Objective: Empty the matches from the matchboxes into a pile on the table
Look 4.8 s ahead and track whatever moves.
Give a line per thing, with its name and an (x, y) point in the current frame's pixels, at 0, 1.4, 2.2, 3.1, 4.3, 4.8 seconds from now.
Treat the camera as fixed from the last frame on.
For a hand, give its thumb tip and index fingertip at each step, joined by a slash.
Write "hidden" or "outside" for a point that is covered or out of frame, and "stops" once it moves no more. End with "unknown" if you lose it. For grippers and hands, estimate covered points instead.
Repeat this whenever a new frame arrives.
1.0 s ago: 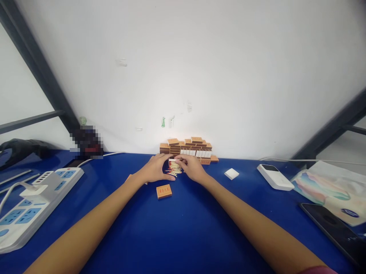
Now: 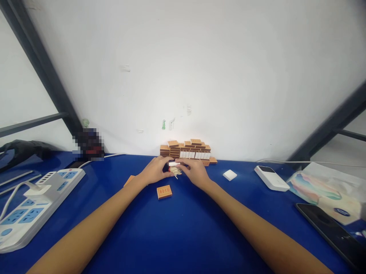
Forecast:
white matchbox tray: (174, 164) (232, 161) (233, 173) stops
orange matchbox sleeve: (164, 192) (164, 192) (175, 188) (180, 200) (217, 157) (214, 158)
orange matchbox sleeve: (129, 180) (129, 180) (129, 180) (131, 182) (171, 188) (177, 183)
left hand: (175, 175)/(175, 161) (174, 173)/(171, 164) (176, 195)/(176, 187) (136, 189)/(124, 181) (171, 194)/(171, 188) (178, 190)/(176, 182)
right hand: (178, 165)/(174, 162) (229, 158)/(230, 161) (183, 197)/(178, 178) (185, 207)/(186, 200) (216, 160)/(215, 155) (216, 160)/(216, 161)

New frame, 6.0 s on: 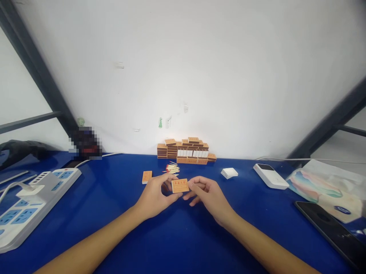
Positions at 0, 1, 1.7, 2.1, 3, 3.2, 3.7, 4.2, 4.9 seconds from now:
orange matchbox sleeve: (180, 186) (184, 185) (187, 186) (199, 180) (213, 153) stops
white matchbox tray: hidden (173, 185) (176, 187) (173, 179) (169, 177) (168, 175) (170, 167) (171, 162) (216, 169)
left hand: (181, 194)/(179, 182) (180, 190)/(180, 183) (179, 197)/(183, 178) (175, 187)/(174, 176) (170, 183)/(172, 172) (170, 183)/(171, 169) (171, 175)/(173, 161) (172, 177)/(170, 160) (164, 173)/(160, 156)
right hand: (189, 181)/(188, 186) (185, 190)/(189, 190) (186, 194)/(185, 178) (198, 187)/(195, 175) (214, 158)/(215, 151) (215, 157)/(216, 151) (168, 163)/(176, 173) (174, 163)/(175, 165) (217, 167)/(219, 173)

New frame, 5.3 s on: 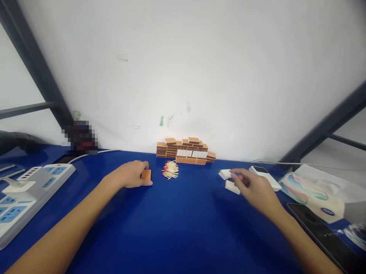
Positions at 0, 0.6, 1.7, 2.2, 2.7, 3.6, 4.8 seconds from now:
orange matchbox sleeve: (146, 176) (173, 185) (179, 182) (186, 185) (225, 156) (211, 151) (211, 151)
white matchbox tray: hidden hidden hidden (175, 184) (170, 175) (167, 170) (170, 162)
left hand: (152, 183)/(147, 173) (171, 193)/(180, 173) (174, 184)/(181, 182) (179, 194)/(180, 179) (171, 181)/(171, 170) (168, 177)/(168, 166) (172, 177)/(171, 156)
right hand: (233, 175)/(231, 174) (179, 185)/(182, 184) (184, 181)/(183, 176) (185, 184)/(184, 180) (224, 153)/(225, 154) (215, 156)/(216, 149) (171, 163)/(171, 161)

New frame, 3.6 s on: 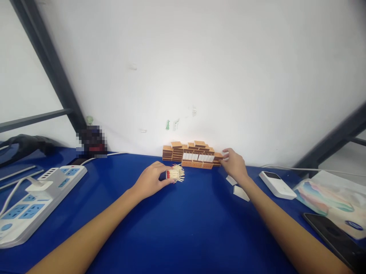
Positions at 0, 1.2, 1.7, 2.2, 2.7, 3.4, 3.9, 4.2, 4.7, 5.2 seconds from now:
white matchbox tray: (173, 174) (176, 166) (175, 172) (182, 165) (229, 166) (234, 177) stops
orange matchbox sleeve: (176, 144) (176, 144) (176, 144) (176, 144) (176, 144) (176, 144) (172, 146) (178, 172) (182, 179) (183, 182)
left hand: (174, 181)/(174, 170) (178, 181)/(177, 160) (178, 180)/(177, 160) (176, 181)/(177, 160) (189, 190)/(183, 181) (176, 181)/(172, 174) (165, 164)/(163, 157) (183, 179)/(180, 166) (185, 187)/(185, 173) (187, 189)/(187, 174)
right hand: (222, 160)/(223, 153) (177, 166)/(176, 165) (180, 174)/(173, 170) (188, 167)/(185, 163) (230, 165)/(232, 167) (204, 156)/(201, 154) (177, 149)/(171, 145) (186, 177)/(178, 172) (191, 182)/(188, 179) (191, 183)/(188, 181)

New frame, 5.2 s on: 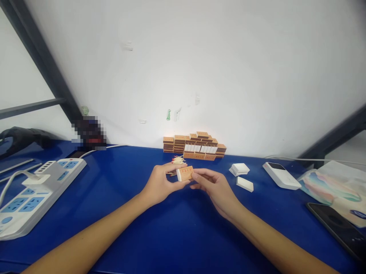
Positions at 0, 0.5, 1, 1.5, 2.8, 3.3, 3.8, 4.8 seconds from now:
orange matchbox sleeve: (186, 174) (187, 171) (186, 171) (187, 173) (222, 142) stops
white matchbox tray: (178, 175) (179, 173) (177, 171) (177, 173) (175, 165) (163, 154) (155, 152) (171, 165)
left hand: (189, 181)/(189, 166) (189, 178)/(186, 161) (186, 178)/(185, 160) (190, 182)/(186, 166) (182, 172)/(176, 161) (172, 159)/(164, 152) (166, 157)/(159, 150) (179, 172)/(177, 161)
right hand: (194, 174)/(190, 172) (194, 177)/(195, 169) (195, 175)/(192, 171) (195, 176)/(190, 176) (225, 142)/(230, 146) (220, 145)/(220, 146) (170, 202)/(183, 204) (177, 156)/(180, 167)

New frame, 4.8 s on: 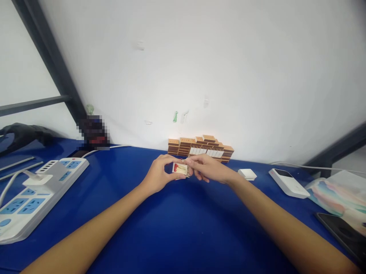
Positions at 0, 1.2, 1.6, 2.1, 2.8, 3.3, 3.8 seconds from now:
white matchbox tray: (180, 169) (194, 160) (195, 160) (233, 160) (253, 172) stops
left hand: (186, 176)/(183, 164) (186, 186)/(188, 169) (186, 185)/(187, 168) (183, 178)/(187, 168) (177, 167)/(180, 160) (170, 165)/(174, 160) (168, 164)/(171, 160)
right hand: (185, 159)/(187, 171) (197, 164)/(196, 161) (201, 166)/(199, 160) (234, 157)/(235, 162) (251, 157)/(246, 155) (181, 150)/(183, 141) (183, 151)/(182, 143)

